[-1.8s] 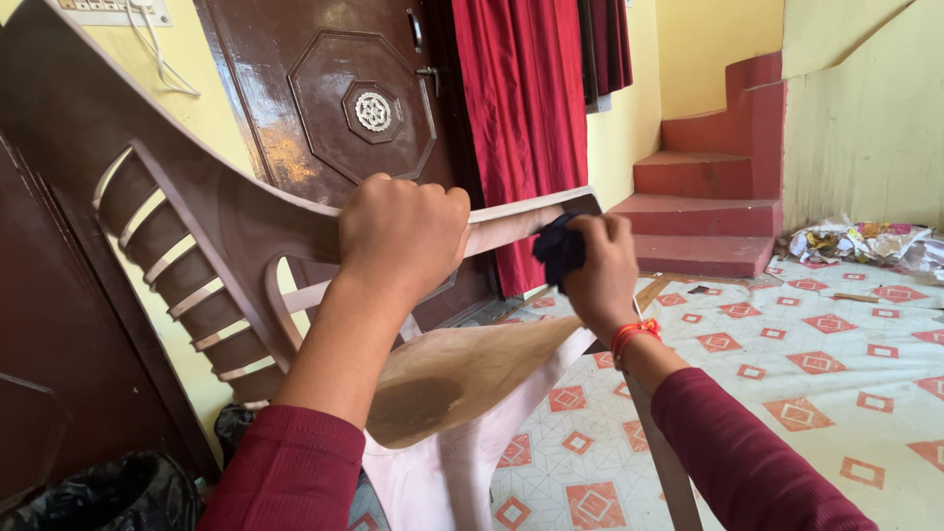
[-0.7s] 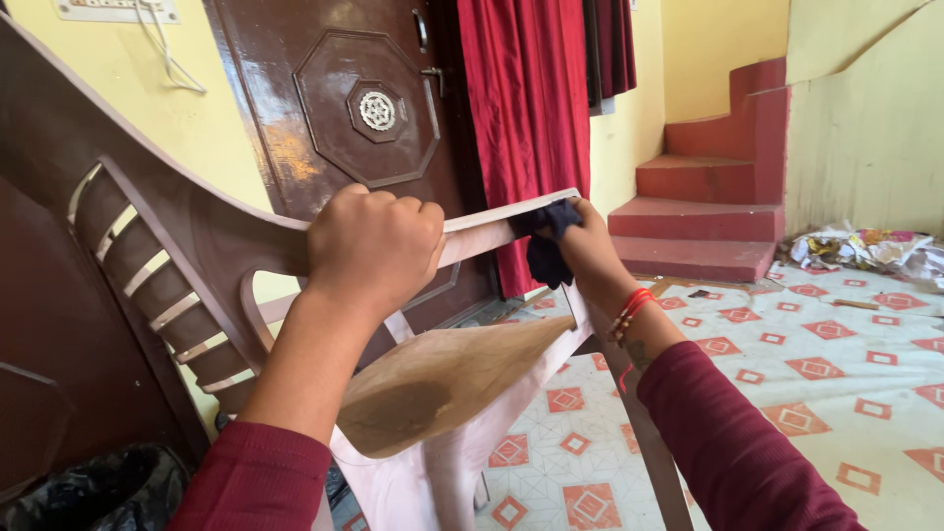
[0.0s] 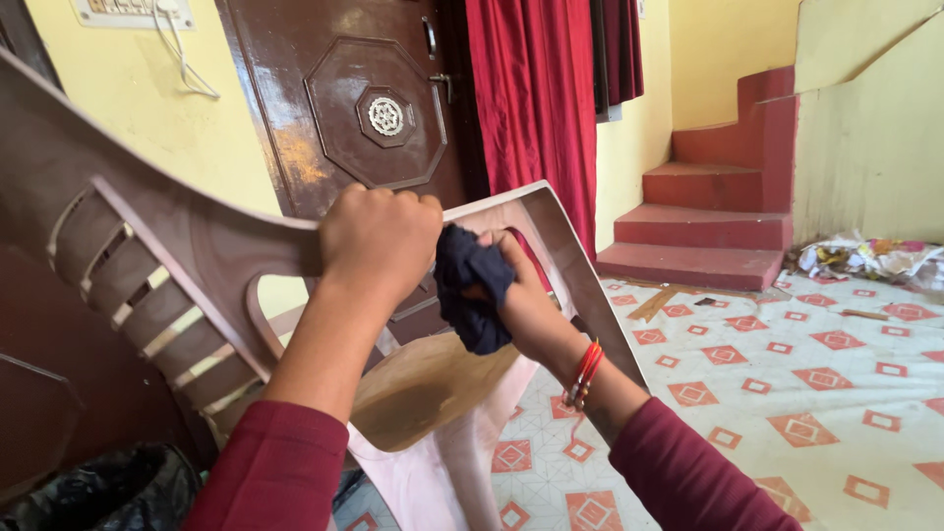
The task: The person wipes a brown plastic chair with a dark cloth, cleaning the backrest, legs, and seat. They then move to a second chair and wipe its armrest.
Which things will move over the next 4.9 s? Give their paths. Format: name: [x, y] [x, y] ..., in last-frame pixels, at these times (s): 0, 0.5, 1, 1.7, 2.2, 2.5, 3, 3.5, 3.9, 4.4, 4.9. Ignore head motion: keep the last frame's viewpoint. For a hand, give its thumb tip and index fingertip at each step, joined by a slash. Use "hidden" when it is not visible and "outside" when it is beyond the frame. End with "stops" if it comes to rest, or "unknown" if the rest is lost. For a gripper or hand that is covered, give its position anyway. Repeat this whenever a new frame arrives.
brown plastic chair: [376, 354] [389, 360] [412, 344] [409, 326] [304, 286] [308, 283] [402, 285] [450, 310] [456, 336] [493, 421] [493, 421]
dark navy cloth: [474, 286] [558, 250] [542, 266] [549, 253] [503, 262] [486, 279] [602, 294] [656, 374] [670, 421] [626, 492] [601, 477]
left hand: [415, 221]/[414, 226] [496, 238]/[447, 241] [526, 221]/[481, 231] [520, 229]/[476, 226] [573, 180]/[482, 199] [590, 188]/[497, 201] [655, 218]/[605, 199] [756, 277]/[728, 259] [806, 323]/[775, 302] [696, 349]/[685, 324] outside
right hand: [473, 281]/[481, 252] [567, 235]/[578, 217] [562, 248]/[577, 228] [573, 225]/[580, 215] [519, 228]/[539, 205] [503, 272]/[495, 219] [614, 292]/[600, 242] [690, 369]/[674, 314] [705, 398]/[693, 348] [630, 464]/[621, 427] outside/[611, 476]

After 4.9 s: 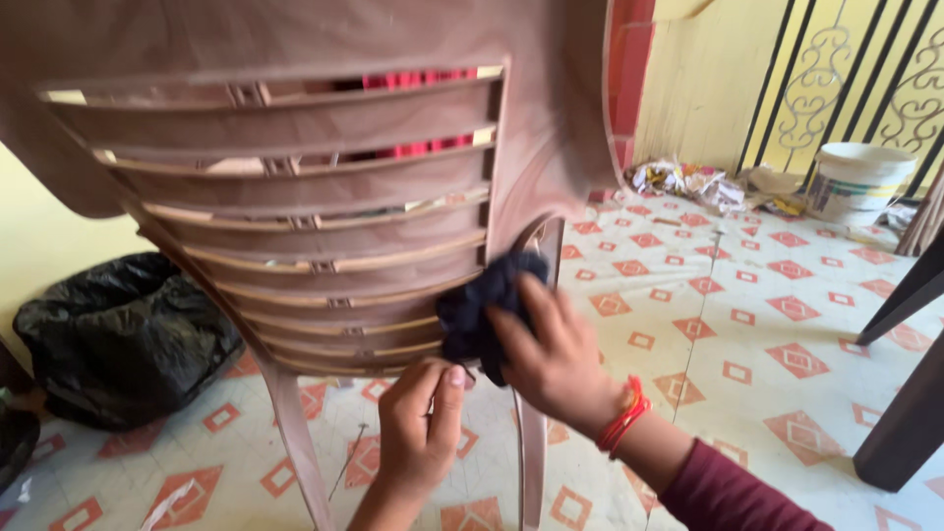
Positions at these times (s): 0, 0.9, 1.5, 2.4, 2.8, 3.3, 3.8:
brown plastic chair: [347, 214] [347, 214] [347, 214] [347, 214] [409, 296] [367, 317] [362, 321]
dark navy cloth: [487, 313] [544, 468] [526, 467] [533, 404] [517, 383] [525, 287] [448, 410]
left hand: [454, 372]/[464, 382] [465, 406]/[474, 403] [480, 396]/[504, 391] [499, 428]/[486, 413] [508, 431]/[504, 444] [425, 473]/[422, 471] [442, 491]/[443, 460]
right hand: [510, 359]/[495, 308] [546, 450]/[549, 423] [532, 454]/[520, 420] [537, 420]/[545, 389] [524, 400]/[527, 365] [530, 293]/[530, 264] [451, 443]/[453, 406]

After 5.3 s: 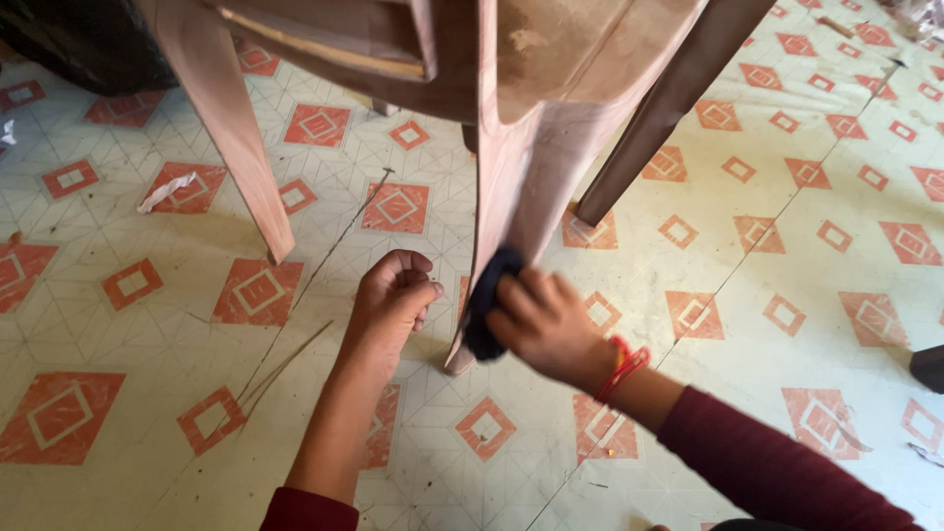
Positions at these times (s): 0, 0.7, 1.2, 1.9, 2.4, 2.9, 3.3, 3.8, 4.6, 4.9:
dark navy cloth: [491, 302] [512, 300] [519, 279] [519, 273] [531, 243] [523, 249] [517, 267] [518, 263] [521, 250] [526, 247]
left hand: [439, 286]/[430, 273] [465, 318]/[448, 283] [475, 325]/[455, 302] [484, 339]/[467, 313] [494, 343]/[476, 323] [501, 351]/[486, 329] [506, 349]/[488, 328] [538, 375]/[510, 339] [571, 399]/[531, 381] [560, 383]/[537, 374]
right hand: [500, 327]/[497, 314] [524, 326]/[514, 308] [526, 314]/[519, 293] [526, 315]/[519, 295] [536, 291]/[529, 267] [532, 296]/[526, 272] [521, 329]/[504, 296] [518, 326]/[503, 281] [528, 294]/[517, 270] [540, 293]/[530, 268]

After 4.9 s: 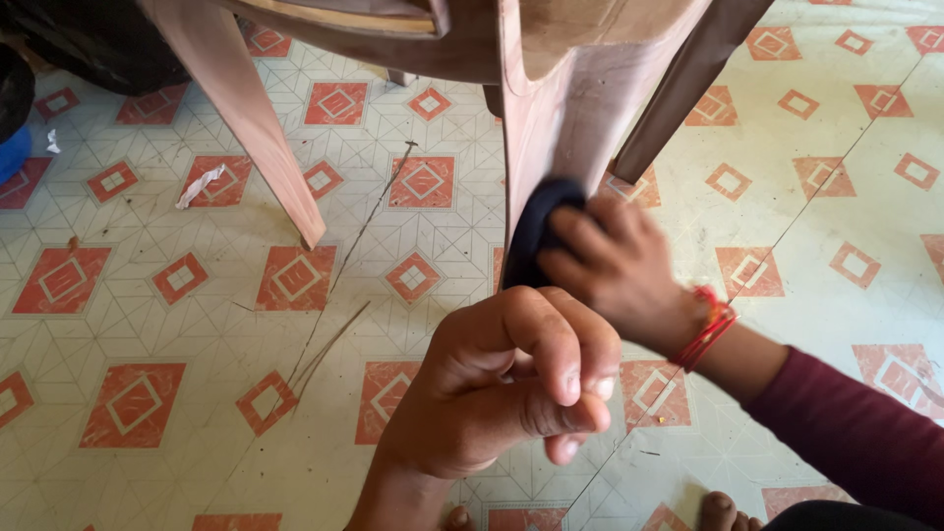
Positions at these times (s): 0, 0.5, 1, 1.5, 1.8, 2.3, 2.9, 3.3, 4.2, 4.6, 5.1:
brown plastic chair: [509, 56] [509, 56] [509, 56] [509, 56] [509, 56] [509, 56] [526, 80] [540, 126] [545, 114] [550, 104] [565, 131]
dark navy cloth: [538, 229] [540, 227] [543, 229] [541, 224] [539, 233] [535, 251] [516, 305] [510, 325] [500, 356] [514, 299] [507, 343]
left hand: [577, 409]/[550, 395] [587, 423]/[545, 395] [578, 456]/[526, 407] [580, 429]/[546, 411] [576, 417]/[537, 410] [480, 283]/[465, 266] [494, 272]/[505, 252] [512, 295]/[507, 254] [500, 298]/[499, 275] [499, 297]/[498, 280] [491, 297]/[500, 283]
right hand: [557, 279]/[544, 252] [556, 281]/[543, 253] [561, 276]/[547, 250] [559, 272]/[546, 246] [557, 280]/[543, 258] [564, 284]/[550, 264] [531, 325]/[520, 307] [519, 345]/[506, 321] [506, 362]/[491, 333] [518, 336]/[512, 287] [521, 370]/[502, 334]

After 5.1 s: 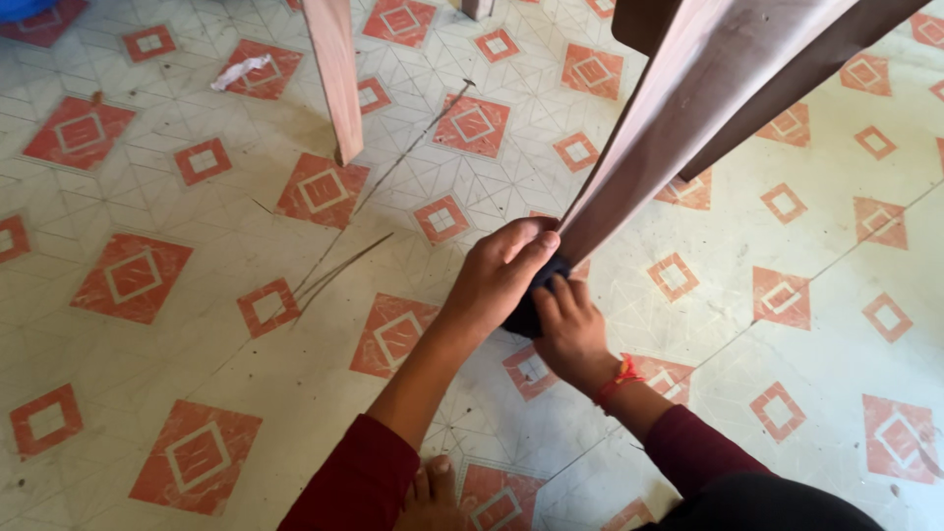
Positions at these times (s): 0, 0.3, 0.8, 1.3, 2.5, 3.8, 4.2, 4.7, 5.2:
brown plastic chair: [693, 66] [708, 35] outside outside outside outside outside outside outside
dark navy cloth: [537, 298] [526, 318] [613, 110] [607, 147] outside [474, 8] [630, 2] [570, 42] outside
left hand: [550, 236]/[556, 229] [645, 198]/[625, 136] [569, 84]/[571, 118] [583, 89]/[584, 107] [357, 105]/[378, 134] [438, 102]/outside [473, 105]/outside [535, 53]/outside [535, 60]/outside
right hand: [542, 328]/[536, 287] [542, 338]/[529, 307] [638, 139]/[618, 97] [608, 194]/[598, 146] [652, 34]/outside [456, 110]/[427, 62] [619, 72]/[624, 31] [563, 122]/[549, 93] outside

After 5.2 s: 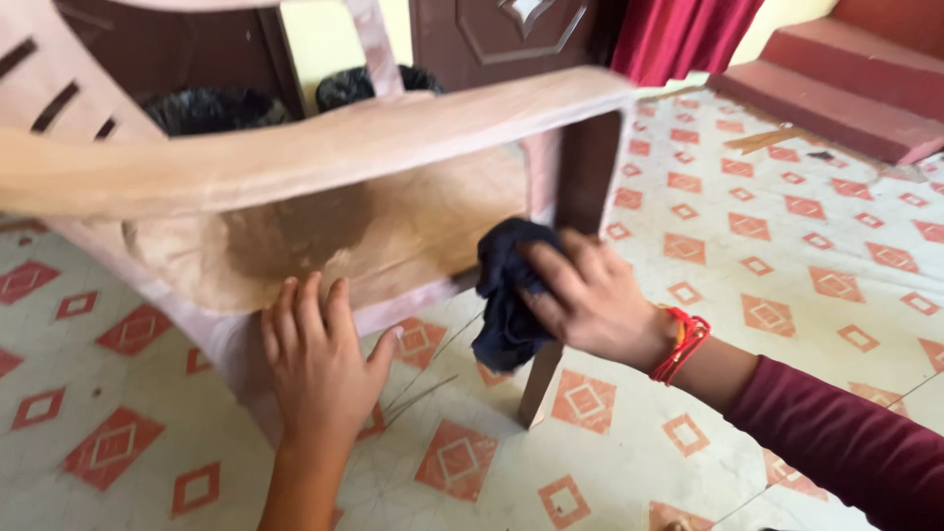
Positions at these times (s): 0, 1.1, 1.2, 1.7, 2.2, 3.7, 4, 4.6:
brown plastic chair: [317, 221] [323, 219] [335, 229] [447, 259] outside stops
dark navy cloth: [513, 292] [550, 256] [542, 315] [556, 390] [532, 438] outside outside [577, 446]
left hand: [397, 323]/[342, 276] [465, 254]/[468, 235] [476, 258]/[480, 232] [520, 262]/[522, 234] [567, 364]/[553, 306] outside outside [479, 460]/[484, 473]
right hand: [546, 299]/[523, 270] [566, 262]/[568, 233] [564, 310]/[562, 290] [569, 405]/[566, 393] [549, 414]/[523, 408] outside outside [594, 478]/[581, 402]

